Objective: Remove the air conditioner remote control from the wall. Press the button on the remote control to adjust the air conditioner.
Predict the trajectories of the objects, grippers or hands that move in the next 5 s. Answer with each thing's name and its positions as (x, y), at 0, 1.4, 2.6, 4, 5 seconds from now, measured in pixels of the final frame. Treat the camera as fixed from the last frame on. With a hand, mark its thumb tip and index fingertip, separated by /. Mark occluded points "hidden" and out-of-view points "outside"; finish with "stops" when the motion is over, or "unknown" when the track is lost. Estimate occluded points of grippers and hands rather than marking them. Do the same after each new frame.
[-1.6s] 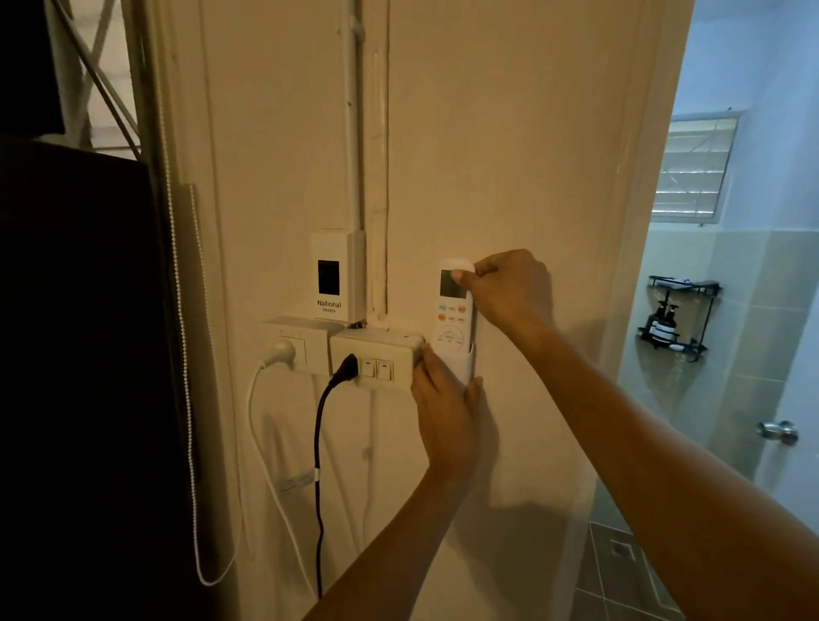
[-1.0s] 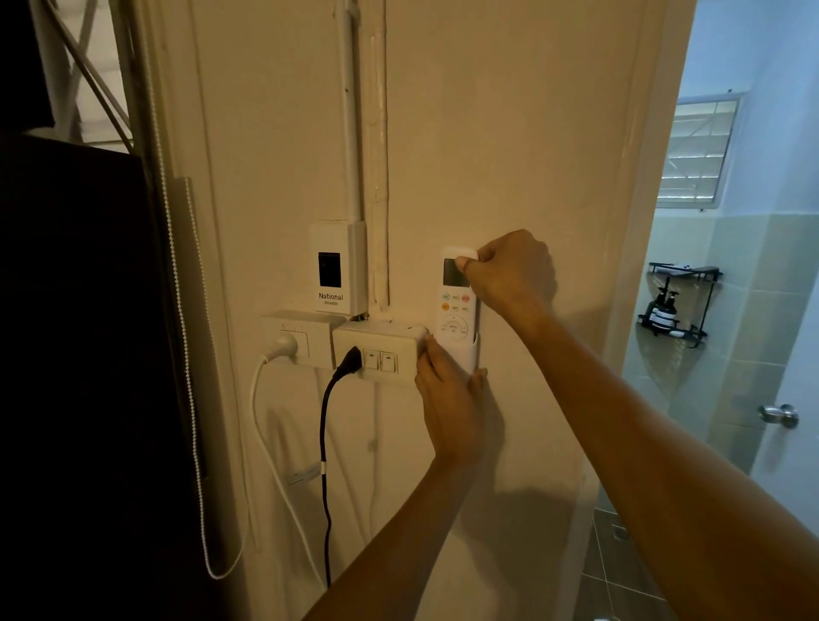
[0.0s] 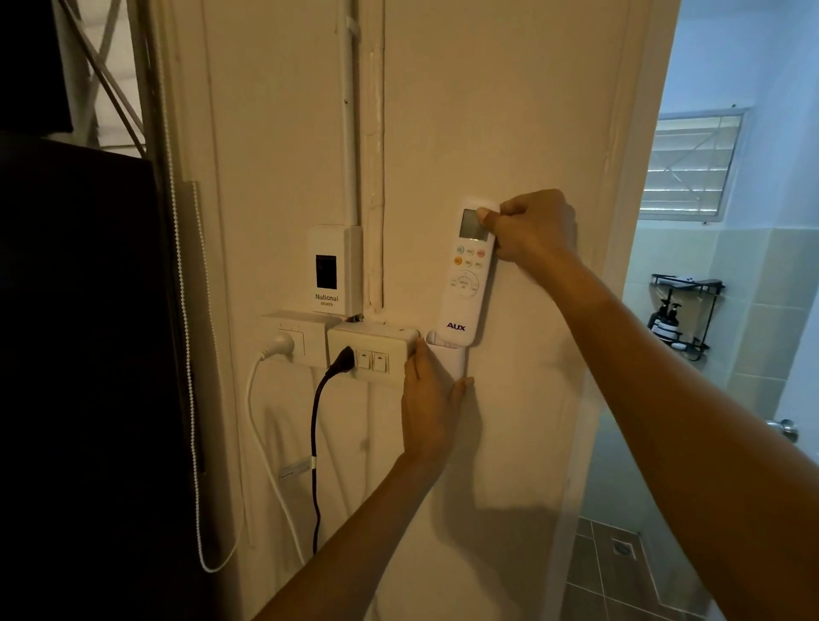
white AUX remote control: (467, 271) (131, 550) hidden hidden hidden
left hand: (469, 374)/(416, 334) (61, 538)/(103, 536) unknown
right hand: (480, 209)/(496, 227) (142, 380)/(174, 387) unknown

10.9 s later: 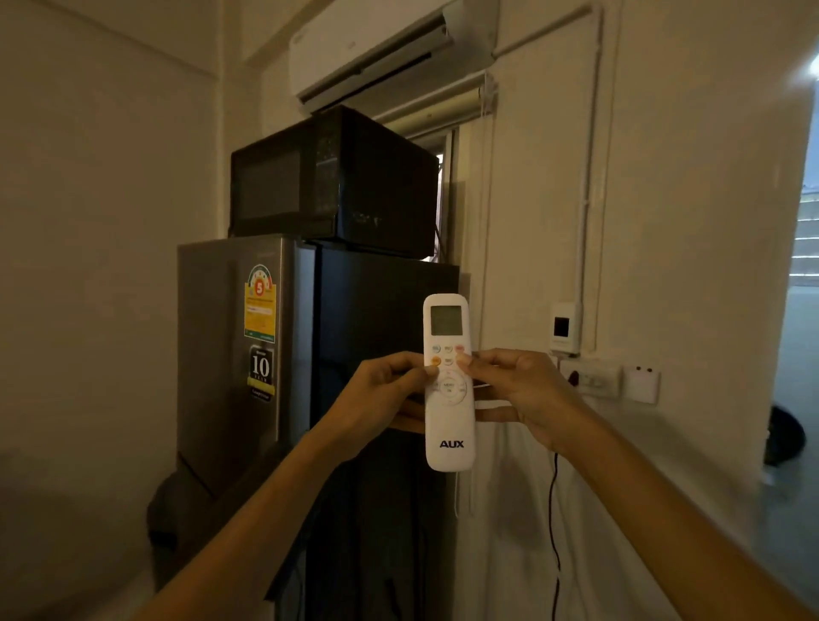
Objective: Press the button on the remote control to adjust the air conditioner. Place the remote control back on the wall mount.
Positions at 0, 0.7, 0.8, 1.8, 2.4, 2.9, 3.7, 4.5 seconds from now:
white AUX remote control: (449, 382) (497, 438) (522, 448) (662, 401) (685, 351) (667, 332) (646, 352) (645, 356)
left hand: (431, 367)/(444, 365) (479, 423)/(491, 420) (505, 431)/(518, 429) (654, 395)/(658, 392) (658, 400)/(631, 376) stops
right hand: (458, 361)/(457, 358) (510, 391)/(507, 394) (534, 398)/(530, 401) (668, 374)/(664, 370) (696, 328)/(695, 329) (677, 311)/(679, 309) (648, 331)/(653, 331) (647, 338)/(662, 328)

